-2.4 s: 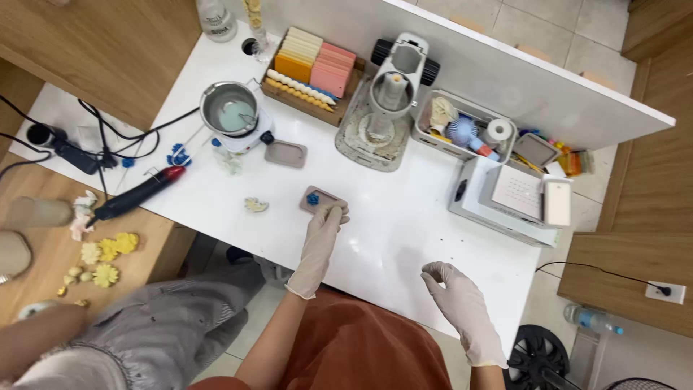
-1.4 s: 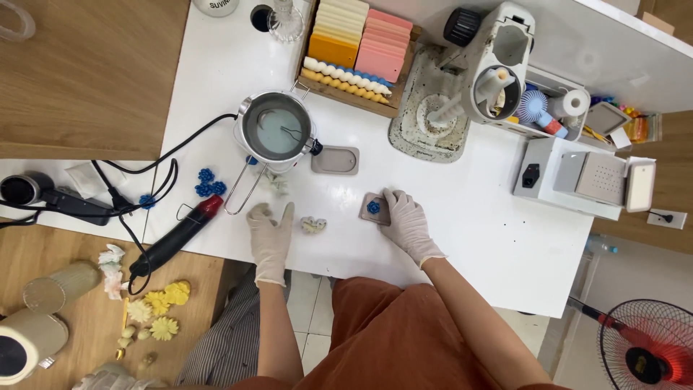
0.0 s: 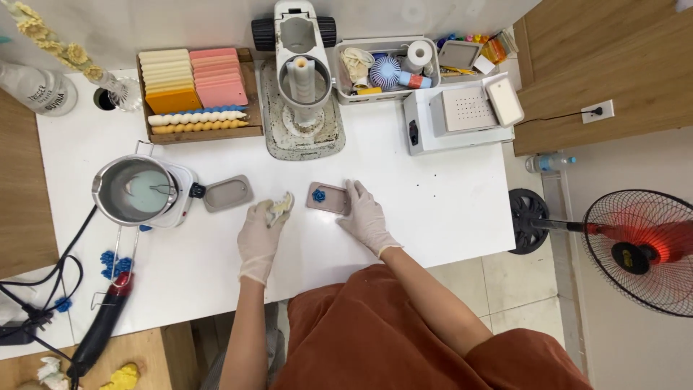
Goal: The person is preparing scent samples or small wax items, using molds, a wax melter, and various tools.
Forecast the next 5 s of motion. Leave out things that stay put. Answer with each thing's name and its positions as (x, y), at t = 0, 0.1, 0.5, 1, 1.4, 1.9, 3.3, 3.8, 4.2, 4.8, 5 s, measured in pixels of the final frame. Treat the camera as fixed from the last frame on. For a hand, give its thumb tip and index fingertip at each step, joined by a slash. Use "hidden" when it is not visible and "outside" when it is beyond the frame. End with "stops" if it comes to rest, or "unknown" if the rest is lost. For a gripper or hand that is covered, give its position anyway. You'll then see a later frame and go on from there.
gray tray with blue wax flower: (328, 198) (328, 197) (330, 192) (338, 187) (354, 151) (345, 137) (365, 142) (356, 115) stops
empty gray tray: (227, 194) (227, 194) (227, 194) (226, 188) (241, 205) (306, 165) (354, 138) hidden hidden hidden hidden
cream wax butterfly: (281, 205) (287, 180) (283, 123) (279, 112) stops
crumpled wax-stained tissue: hidden hidden hidden hidden hidden hidden hidden (299, 209) (329, 213) (309, 225) (273, 234)
left hand: (285, 216)/(270, 203) (293, 189)/(275, 179) (298, 124)/(278, 122) (263, 166)/(252, 153) (238, 198)/(227, 192) (295, 165)/(293, 172) (327, 170)/(333, 170) (290, 209)/(297, 189) (335, 220)/(324, 195) (308, 233)/(310, 222) (266, 244)/(273, 235)
right hand: (339, 221)/(350, 178) (336, 218)/(346, 175) (342, 213)/(344, 177) (346, 204)/(352, 177) (353, 168)/(370, 156) (345, 156)/(359, 140) (371, 153)/(371, 148) (354, 168)/(352, 162) (380, 202)/(369, 196) (440, 188)/(431, 186) (434, 192)/(425, 190)

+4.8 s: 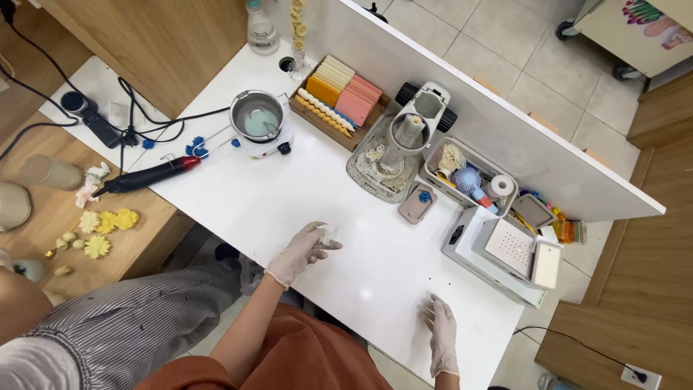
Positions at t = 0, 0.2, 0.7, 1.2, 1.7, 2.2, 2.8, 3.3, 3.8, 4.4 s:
crumpled wax-stained tissue: (326, 233) (300, 217) (83, 163) (65, 157) stops
small round blue wax piece: (235, 142) (235, 142) (235, 142) (235, 142) (231, 143) (215, 139) (164, 153) (175, 150) stops
left hand: (324, 231)/(331, 228) (292, 213)/(301, 213) (71, 146)/(61, 149) (159, 110)/(174, 117) (216, 138)/(217, 119) (208, 126)/(204, 117) (162, 140)/(152, 132) (173, 137)/(167, 131) (200, 101)/(217, 121) (223, 105)/(227, 121)
right hand: (437, 302)/(431, 295) (430, 299)/(424, 294) (385, 267)/(384, 264) (320, 191)/(320, 193) (290, 158)/(288, 161) (295, 167)/(292, 170) (314, 197)/(311, 200) (313, 171)/(311, 174) (301, 125)/(302, 133) (297, 123)/(289, 133)

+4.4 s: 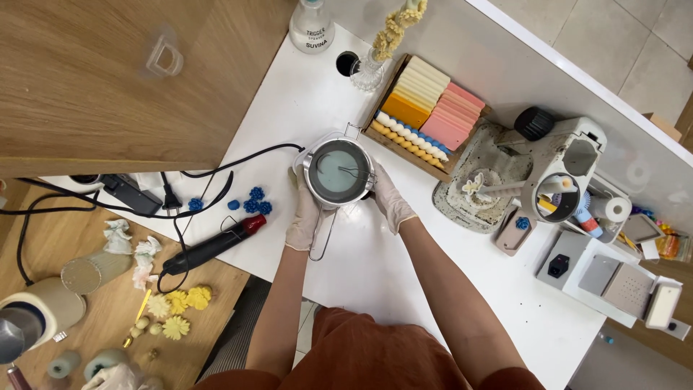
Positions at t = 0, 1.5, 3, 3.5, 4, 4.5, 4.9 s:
steel wax melting pot: (339, 171) (388, 241) (423, 262) stops
white electric hot plate: (319, 173) (363, 218) (362, 225) (362, 225) (370, 233) (385, 243) (392, 242)
small white wipe: hidden hidden (469, 332) (495, 335) (464, 295) (440, 270) (434, 266)
left hand: (297, 169)/(292, 169) (352, 228)/(365, 220) (471, 342)/(467, 326) (449, 306)/(445, 302) (400, 263)/(405, 263) (402, 269)/(406, 266) (397, 264)/(401, 259)
right hand: (374, 158)/(360, 164) (415, 233)/(407, 226) (474, 340)/(467, 314) (502, 336)/(494, 325) (471, 295)/(466, 288) (441, 269)/(440, 268) (436, 264)/(429, 260)

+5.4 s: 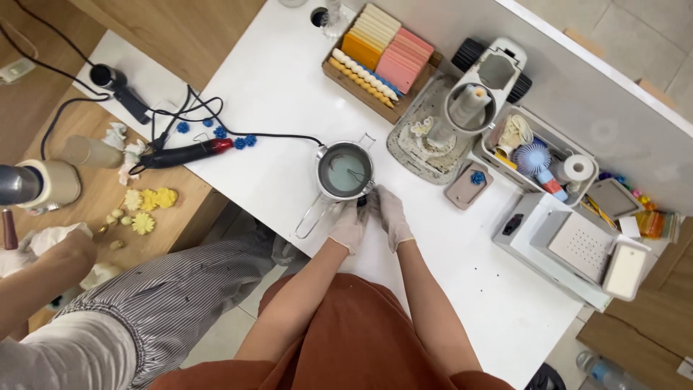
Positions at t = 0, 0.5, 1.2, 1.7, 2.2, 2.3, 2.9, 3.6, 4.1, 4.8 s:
white electric hot plate: (342, 191) (316, 149) stops
hot plate's round black plug and cord: (158, 142) (158, 142) (158, 142) (158, 142) (158, 142) (158, 142) (158, 142) (154, 132) (124, 120) outside
heat gun's black plug and cord: hidden hidden hidden hidden outside outside (131, 96) (252, 195) (267, 118) (283, 149)
left hand: (357, 196)/(360, 194) (323, 238)/(329, 248) (179, 149)/(172, 151) outside outside outside outside (145, 132)/(133, 123) (105, 125)/(101, 113) (21, 2)/outside
right hand: (379, 186)/(371, 188) (397, 178)/(405, 174) (381, 172)/(373, 178) (383, 145)/(397, 138) outside outside (144, 125)/(152, 126) (264, 168)/(261, 164) (269, 142)/(267, 129) (26, 32)/outside

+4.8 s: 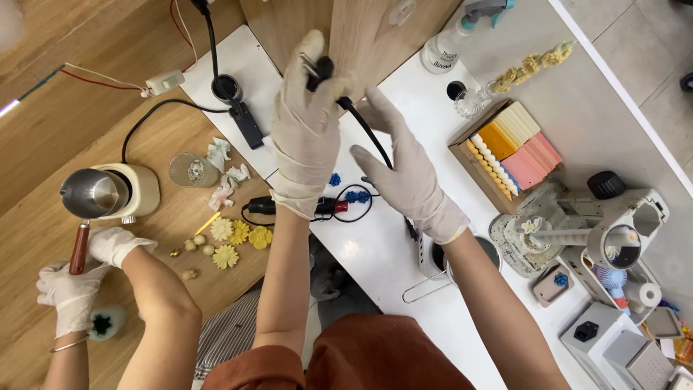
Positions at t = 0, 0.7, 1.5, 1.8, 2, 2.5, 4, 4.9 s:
steel wax melting pot: (482, 256) (482, 256) (482, 256) (482, 256) (482, 256) (482, 256) (437, 256) (453, 259)
white electric hot plate: (434, 257) (434, 257) (434, 257) (434, 257) (434, 257) (434, 257) (414, 248) (413, 249)
hot plate's round black plug and cord: (322, 73) (251, 22) outside outside outside hidden hidden hidden
left hand: (341, 99)/(342, 82) outside (197, 15)/outside (183, 23)/outside (210, 41)/(195, 19) (315, 108)/(298, 92) (422, 269)/(416, 256) (467, 307)/(458, 293)
right hand: (363, 147)/(380, 90) (253, 40)/(247, 54) outside/(243, 19) (241, 8)/(240, 20) (239, 46)/(254, 23) (509, 338)/(502, 324) (452, 268)/(445, 260) outside

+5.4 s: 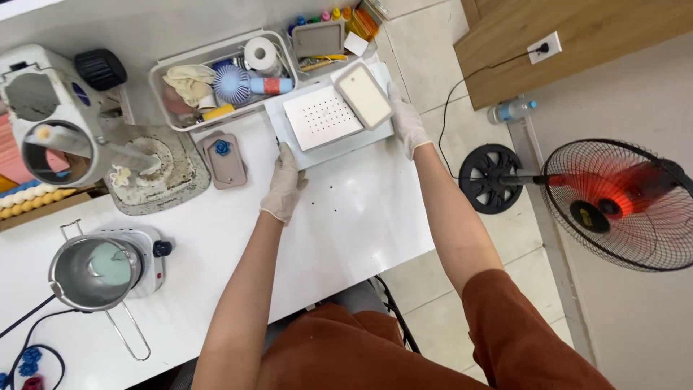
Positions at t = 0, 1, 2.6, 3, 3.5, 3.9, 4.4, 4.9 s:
flat white box: (309, 139) (229, 311) outside outside outside stops
perforated metal box: (323, 116) (261, 270) (210, 337) stops
gray mold with cream wax tablet: (363, 94) (298, 257) (198, 365) (198, 365) (232, 337) (245, 318) (287, 314) (277, 320)
folded white paper: (344, 74) (284, 227) (221, 287) (221, 287) (221, 287) (221, 287) (213, 297) (236, 327)
left hand: (285, 144)/(288, 153) (222, 295)/(234, 285) (188, 322)/(203, 310) (172, 337)/(187, 325) outside (194, 339)/(187, 312) (210, 326)/(204, 316) (224, 345)/(218, 332)
right hand: (392, 85)/(395, 102) (321, 235)/(330, 232) outside outside (226, 363)/(250, 298) (242, 341)/(262, 280) (284, 324)/(301, 273) (274, 331)/(288, 281)

